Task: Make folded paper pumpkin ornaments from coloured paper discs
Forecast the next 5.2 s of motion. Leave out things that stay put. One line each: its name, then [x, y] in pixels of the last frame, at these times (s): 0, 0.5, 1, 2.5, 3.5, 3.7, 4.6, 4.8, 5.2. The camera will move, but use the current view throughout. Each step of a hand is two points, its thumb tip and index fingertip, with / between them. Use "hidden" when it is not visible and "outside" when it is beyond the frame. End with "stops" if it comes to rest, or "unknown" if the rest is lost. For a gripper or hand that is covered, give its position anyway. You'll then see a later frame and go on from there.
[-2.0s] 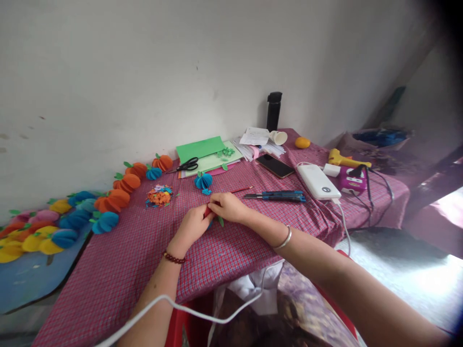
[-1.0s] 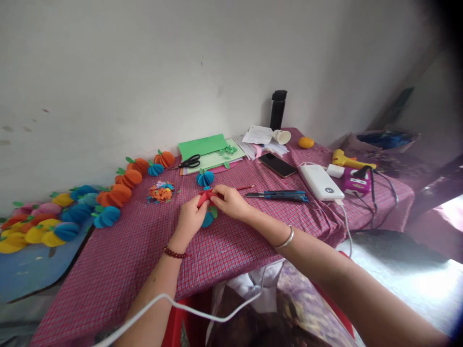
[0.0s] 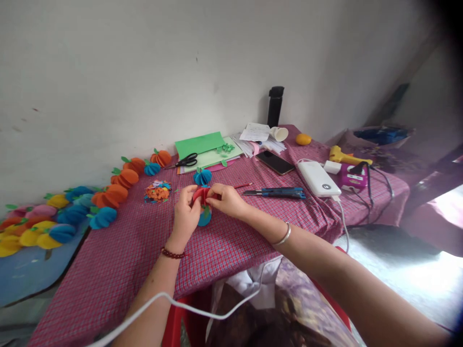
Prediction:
left hand: [199, 198]/[198, 190] [206, 200]/[204, 200] [200, 198]/[201, 202] [201, 198]/[203, 199] [193, 196]/[195, 201] [198, 198]/[200, 202] [193, 196]/[195, 197] stops
right hand: [208, 200]/[209, 202] [211, 197]/[209, 200] [208, 201]/[208, 206] [210, 197]/[210, 202] [211, 194]/[210, 193] [211, 196]/[208, 199] [213, 190]/[209, 189] [212, 192]/[208, 189] [212, 194]/[209, 196]

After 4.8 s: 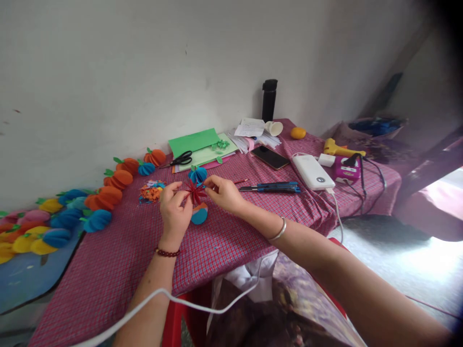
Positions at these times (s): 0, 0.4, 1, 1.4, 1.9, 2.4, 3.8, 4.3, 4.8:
right hand: [207, 190]/[203, 188] [207, 192]/[204, 194] [206, 195]/[203, 200] [205, 192]/[201, 194] [204, 192]/[204, 197] [205, 189]/[206, 192] [208, 192]/[205, 187] [207, 194]/[202, 195] [204, 195]/[204, 200]

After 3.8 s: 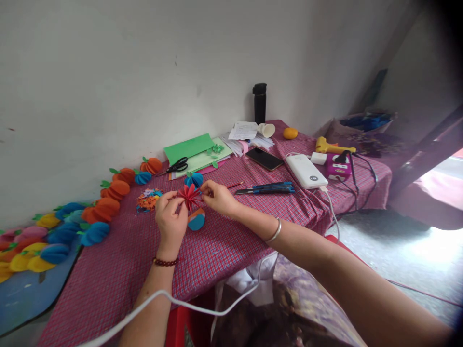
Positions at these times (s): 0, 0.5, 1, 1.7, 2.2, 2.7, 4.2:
left hand: [183, 202]/[186, 201] [184, 202]/[187, 202] [192, 204]/[195, 203] [184, 202]/[187, 202] [191, 203]/[194, 204] [193, 203]/[194, 201] [190, 202]/[190, 203]
right hand: [204, 197]/[200, 193] [203, 199]/[198, 200] [201, 201]/[201, 206] [202, 197]/[197, 191] [202, 202]/[200, 202] [203, 200]/[201, 202] [203, 201]/[202, 207]

